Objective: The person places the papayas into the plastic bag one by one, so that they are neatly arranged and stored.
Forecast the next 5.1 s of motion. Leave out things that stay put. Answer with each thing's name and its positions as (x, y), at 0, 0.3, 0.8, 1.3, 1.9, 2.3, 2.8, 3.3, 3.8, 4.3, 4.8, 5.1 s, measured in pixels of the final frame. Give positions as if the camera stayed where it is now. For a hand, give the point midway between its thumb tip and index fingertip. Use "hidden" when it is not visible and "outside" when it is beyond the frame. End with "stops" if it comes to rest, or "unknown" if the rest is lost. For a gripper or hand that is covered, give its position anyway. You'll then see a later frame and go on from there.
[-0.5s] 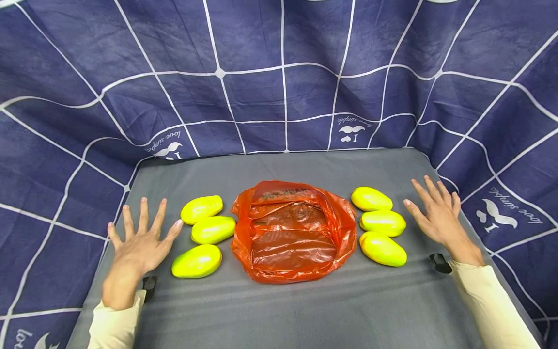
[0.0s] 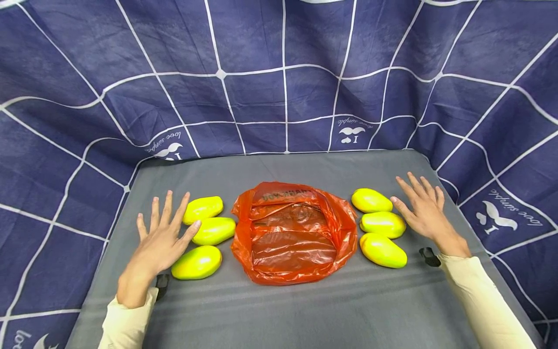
yellow-green papaya: (371, 201) (371, 201) (371, 201) (371, 201) (370, 200) (369, 195) (363, 189) (350, 185) (321, 195) (295, 222) (278, 244) (276, 254)
left hand: (186, 210) (203, 213) (231, 220) (242, 224) (241, 227) stops
right hand: (396, 189) (386, 189) (367, 195) (361, 199) (361, 201) (361, 196) (356, 190) (343, 187) (314, 197) (285, 225) (265, 246) (260, 256)

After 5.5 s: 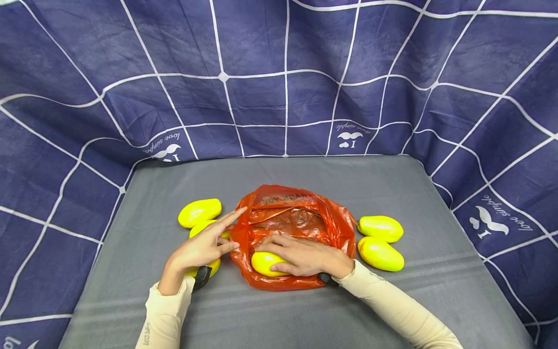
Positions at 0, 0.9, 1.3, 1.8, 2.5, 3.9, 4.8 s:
yellow-green papaya: (380, 229) (380, 229) (380, 229) (380, 229) (380, 229) (379, 227) (380, 212)
right hand: (258, 264) (268, 246) (288, 230) (320, 209) (367, 213) (375, 227) (376, 212)

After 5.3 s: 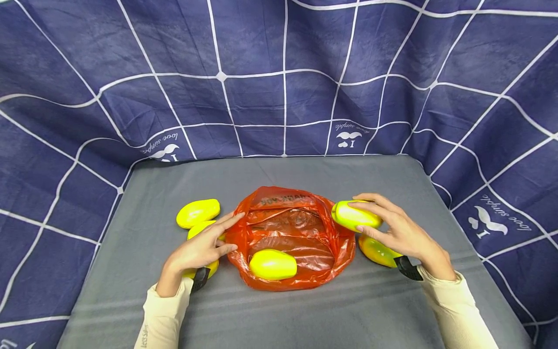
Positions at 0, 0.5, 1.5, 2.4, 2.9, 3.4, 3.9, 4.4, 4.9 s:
yellow-green papaya: (357, 216) (322, 239) (317, 257) stops
right hand: (354, 221) (317, 246) (309, 261) (321, 246) (353, 235) (368, 241) (371, 249) (373, 249) (376, 240)

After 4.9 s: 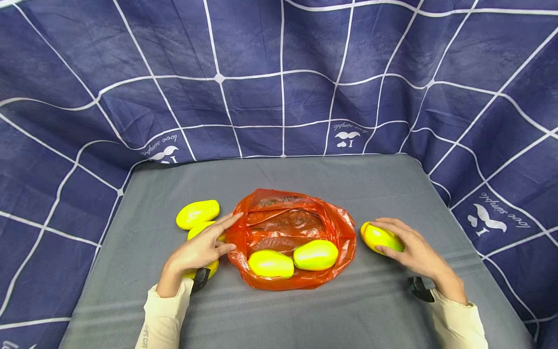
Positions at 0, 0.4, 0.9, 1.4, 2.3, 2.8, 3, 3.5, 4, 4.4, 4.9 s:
yellow-green papaya: (382, 238) (382, 229) (372, 218) (345, 215) (312, 225) stops
left hand: (234, 234) (234, 234) (234, 234) (234, 234) (233, 233) (232, 232) (232, 233) (232, 232) (232, 232) (229, 232) (197, 211)
right hand: (375, 239) (376, 230) (364, 220) (337, 219) (301, 228) (300, 232) (301, 231) (320, 228) (349, 227) (350, 233) (348, 235)

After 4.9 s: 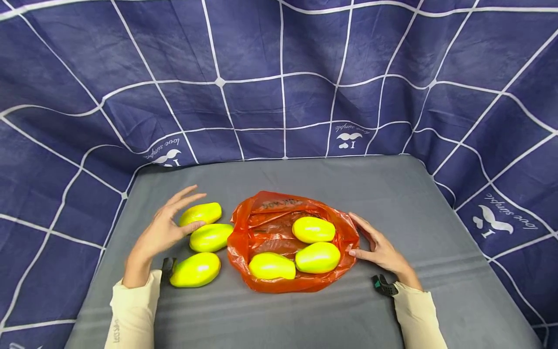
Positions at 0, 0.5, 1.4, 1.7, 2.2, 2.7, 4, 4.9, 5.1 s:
yellow-green papaya: (201, 216) (201, 216) (239, 201) (263, 217) (269, 230) (272, 240) stops
left hand: (199, 213) (197, 217) (237, 205) (262, 221) (273, 236) (274, 242) (237, 224) (215, 238) (216, 240)

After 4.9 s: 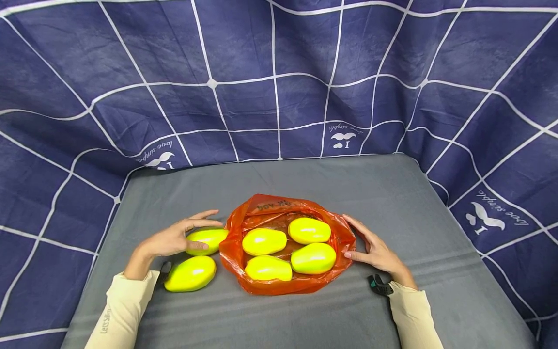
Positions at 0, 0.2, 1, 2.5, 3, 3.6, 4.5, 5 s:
yellow-green papaya: (207, 241) (207, 242) (206, 237) (273, 217) (287, 210) (295, 210) stops
left hand: (210, 241) (211, 243) (209, 240) (279, 219) (295, 212) (299, 210) (295, 208) (226, 231)

